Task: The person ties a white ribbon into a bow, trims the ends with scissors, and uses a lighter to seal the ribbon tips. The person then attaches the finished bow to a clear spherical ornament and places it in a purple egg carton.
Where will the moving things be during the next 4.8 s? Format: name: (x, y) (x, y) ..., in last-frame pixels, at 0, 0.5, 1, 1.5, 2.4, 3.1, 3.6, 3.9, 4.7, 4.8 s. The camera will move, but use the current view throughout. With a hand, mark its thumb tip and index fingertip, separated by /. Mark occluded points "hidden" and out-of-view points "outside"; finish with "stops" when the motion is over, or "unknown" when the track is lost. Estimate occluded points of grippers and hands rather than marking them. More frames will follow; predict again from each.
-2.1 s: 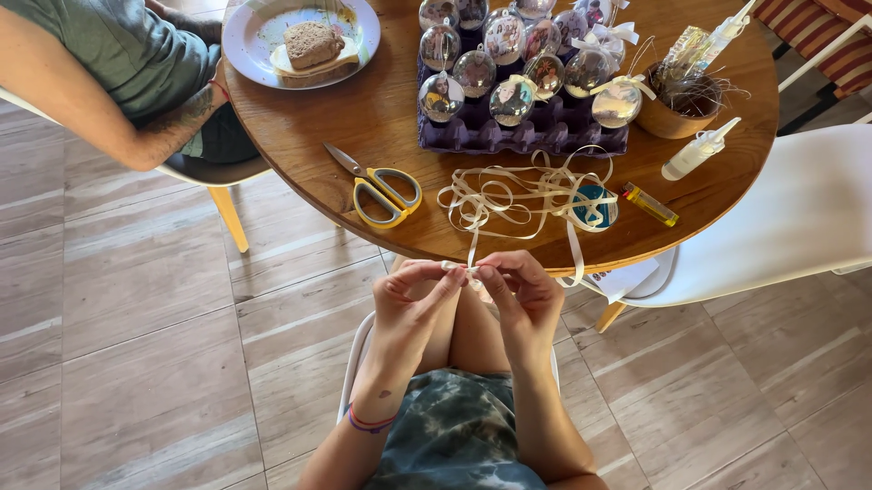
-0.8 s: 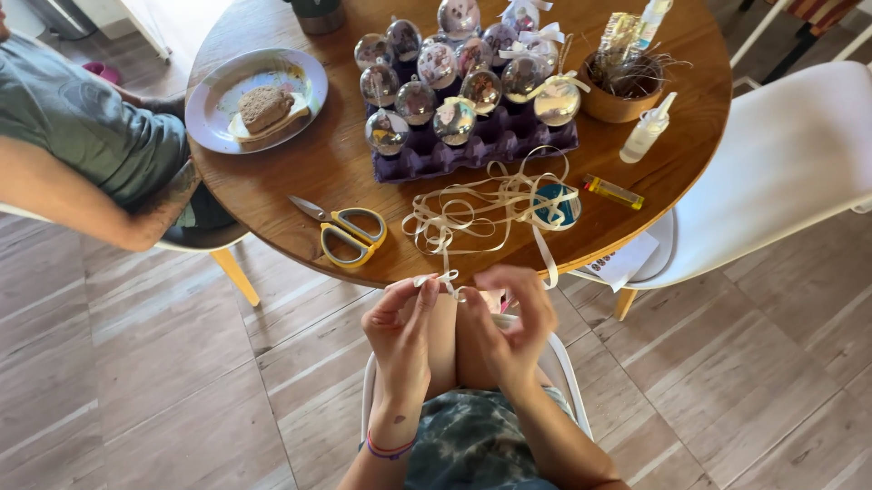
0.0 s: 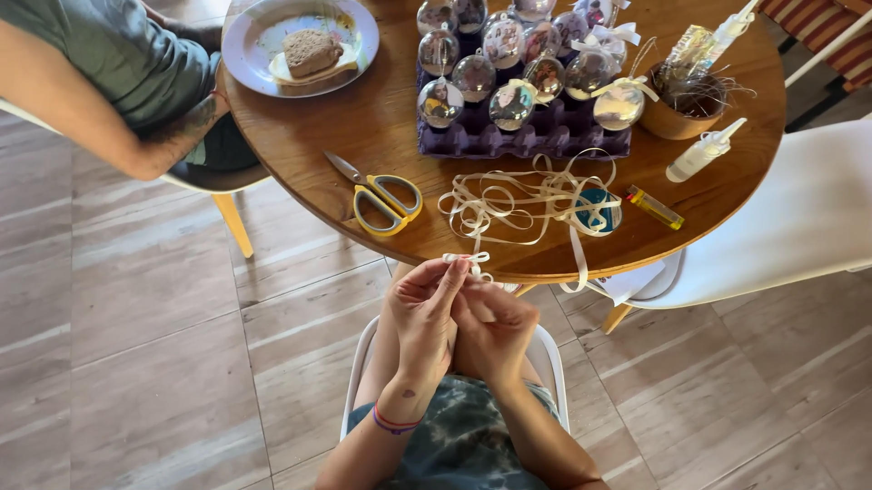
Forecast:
left hand: (459, 270)/(459, 265) (455, 267)/(455, 261) (458, 267)/(456, 265) (462, 269)/(460, 266) (437, 273)/(451, 268) (465, 278)/(465, 283) (465, 279)/(466, 286) (474, 278)/(465, 250) (469, 250)/(472, 249) (466, 250)/(468, 245)
right hand: (440, 286)/(445, 297) (455, 283)/(457, 284) (441, 288)/(446, 289) (453, 292)/(464, 292) (494, 264)/(495, 266) (490, 265)/(491, 267) (493, 259)/(492, 265) (486, 257)/(488, 262) (450, 268)/(458, 274) (456, 266)/(463, 270)

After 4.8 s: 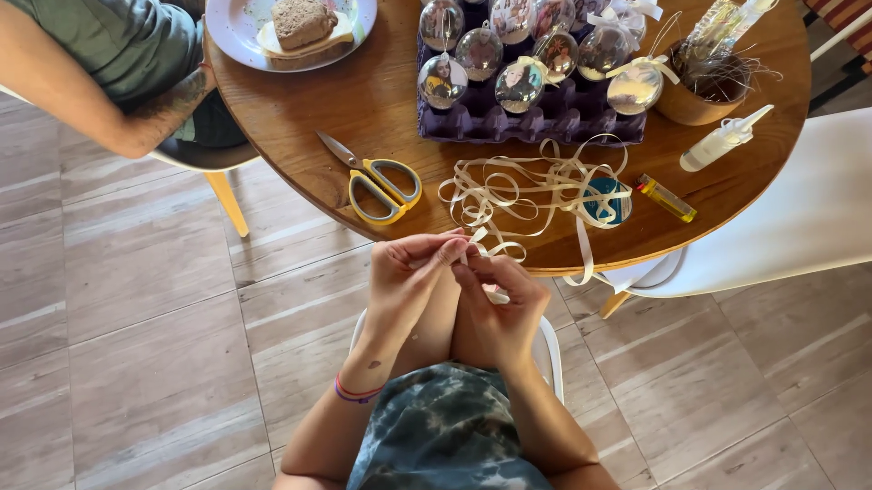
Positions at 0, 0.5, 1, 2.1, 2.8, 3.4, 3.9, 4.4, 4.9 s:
white ribbon bow: (476, 245) (481, 250) (482, 255) (477, 261) (478, 260) (487, 267) (488, 270) (474, 272) (470, 275)
left hand: (468, 243)/(470, 238) (470, 247)/(471, 241) (471, 261)/(470, 249) (475, 260)/(471, 249) (468, 270)/(467, 260) (475, 276)/(477, 269) (478, 280)/(475, 269) (447, 275)/(446, 284) (467, 280)/(452, 309)
right hand: (457, 260)/(464, 266) (464, 265)/(468, 264) (464, 266)/(467, 268) (452, 275)/(452, 272) (477, 263)/(477, 266) (496, 270)/(496, 278) (502, 274)/(499, 251) (495, 264)/(496, 268) (489, 268)/(488, 272)

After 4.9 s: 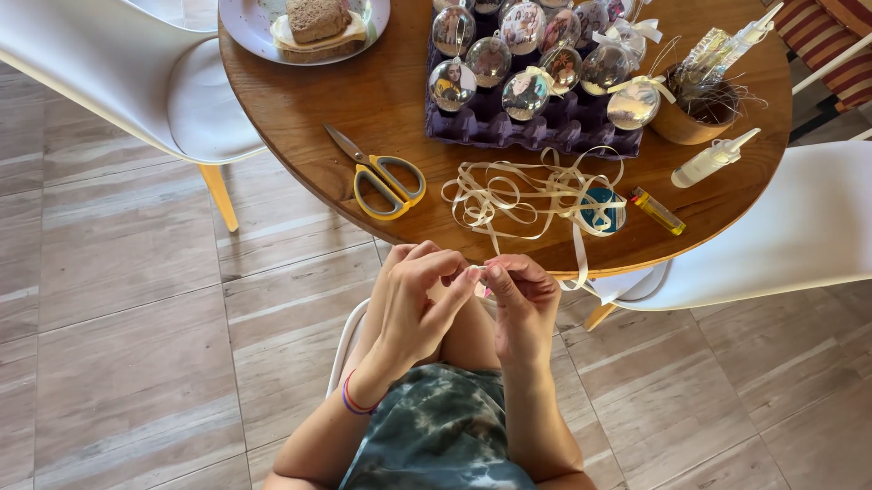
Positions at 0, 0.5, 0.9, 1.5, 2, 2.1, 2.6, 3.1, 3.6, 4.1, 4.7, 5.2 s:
white ribbon bow: (477, 269) (476, 274) (477, 258) (494, 265) (497, 260) (497, 263) (490, 262) (487, 266) (483, 258) (478, 252) (469, 230) (436, 209)
left hand: (478, 271)/(461, 299) (466, 269)/(456, 301) (483, 270)/(468, 242) (507, 282)/(498, 253) (509, 267)/(496, 246) (514, 269)/(505, 257) (443, 233)/(472, 241) (483, 264)/(480, 264) (473, 251)/(472, 255) (475, 245)/(478, 241) (458, 227)/(458, 218) (424, 204)/(424, 198)
right hand: (493, 265)/(491, 269) (491, 265)/(485, 273) (502, 251)/(495, 254) (512, 254)/(507, 257) (521, 253)/(511, 255) (523, 252)/(514, 255) (522, 253)/(512, 257) (506, 254)/(499, 257) (499, 249)/(492, 256) (493, 240)/(488, 244) (452, 253)/(496, 229) (451, 244)/(446, 249)

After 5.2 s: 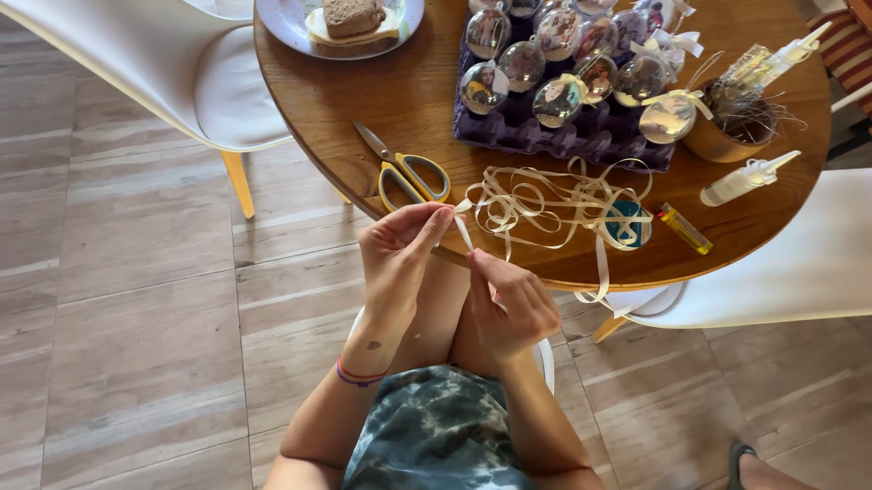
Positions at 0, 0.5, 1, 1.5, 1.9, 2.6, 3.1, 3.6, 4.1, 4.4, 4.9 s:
white ribbon bow: (461, 215) (422, 207) (418, 202) (498, 181) (563, 187) (563, 191) (566, 191) (549, 180) (558, 200) (582, 252) (569, 308)
yellow-handled scissors: (402, 171) (402, 171) (391, 161) (593, 272) (608, 291) (622, 273) (624, 270) (608, 275) (508, 240) (514, 226) (514, 226)
left hand: (449, 209)/(449, 203) (410, 205)/(411, 199) (408, 201)/(410, 195) (492, 177)/(493, 170) (552, 187)/(553, 177) (555, 193)/(556, 182) (558, 193)/(559, 182) (537, 188)/(543, 172) (554, 195)/(552, 186) (574, 251)/(573, 238) (571, 315)/(582, 301)
right hand: (474, 251)/(469, 256) (493, 183)/(484, 178) (406, 197)/(422, 160) (547, 285)/(556, 246) (576, 324)/(584, 285) (596, 297)/(613, 253) (594, 299)/(611, 250) (593, 298)/(600, 240) (518, 236)/(518, 215) (578, 273)/(587, 240) (574, 296)/(576, 291)

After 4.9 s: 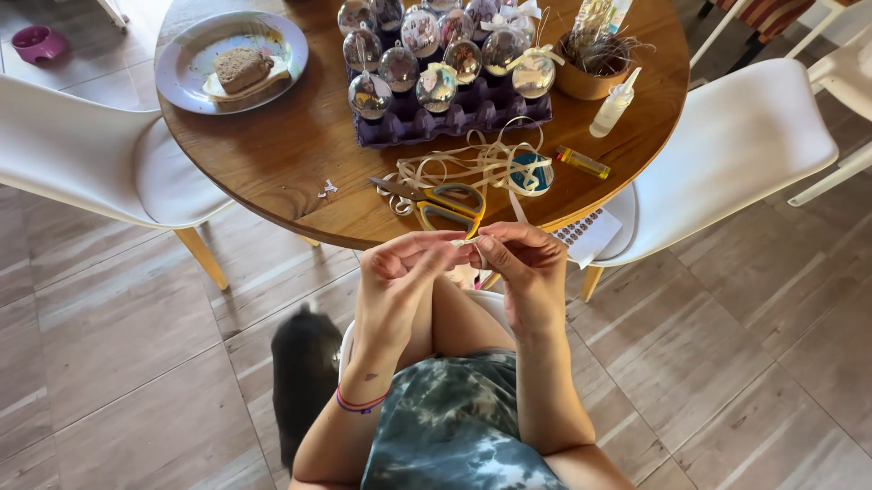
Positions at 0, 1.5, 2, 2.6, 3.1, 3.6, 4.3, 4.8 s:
white ribbon bow: (471, 244) (443, 255) (442, 256) (430, 245) (429, 246) (440, 251) (442, 253) (436, 244)
left hand: (457, 241)/(468, 230) (444, 260)/(439, 253) (459, 275)/(446, 252) (446, 253)/(427, 224) (449, 257)/(441, 248) (443, 245)/(439, 247) (448, 251)/(445, 255) (433, 243)/(432, 247)
right hand: (482, 237)/(484, 233) (450, 256)/(455, 253) (446, 258)/(458, 247) (438, 243)/(439, 238) (440, 247)/(445, 242) (445, 251)/(448, 240) (457, 243)/(454, 245) (568, 157)/(585, 137)

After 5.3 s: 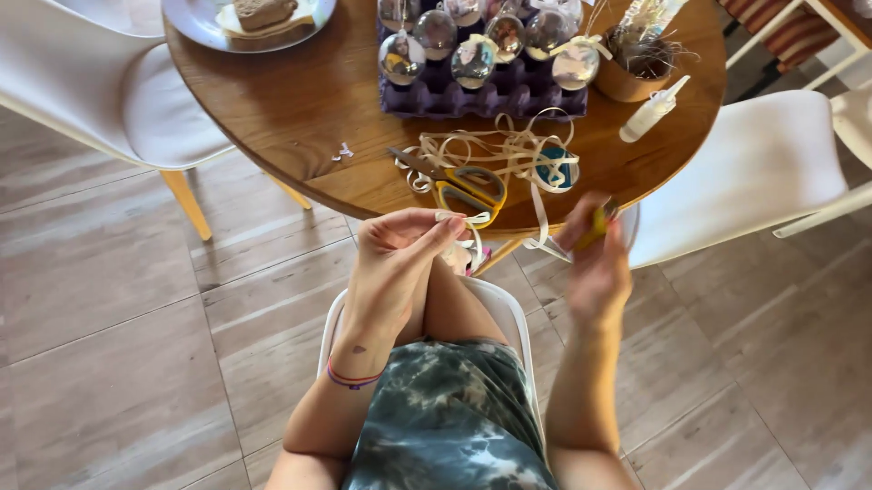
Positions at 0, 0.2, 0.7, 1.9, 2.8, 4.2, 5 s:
white ribbon bow: (469, 223) (469, 234) (484, 245) (489, 266) (501, 276) (488, 271) (498, 272)
yellow lighter: (597, 222) (518, 279) (513, 301) (514, 332) (512, 340) (543, 342) (565, 277)
left hand: (467, 219)/(466, 216) (461, 228)/(461, 226) (472, 243)/(475, 233) (477, 266)/(483, 254) (494, 271)/(505, 259) (480, 271)/(490, 263) (498, 298)/(490, 286)
right hand: (625, 222)/(585, 210) (538, 275)/(512, 295) (543, 305)/(493, 287) (535, 353)/(541, 302) (519, 364)/(544, 318) (554, 370)/(572, 325) (492, 269)/(497, 268)

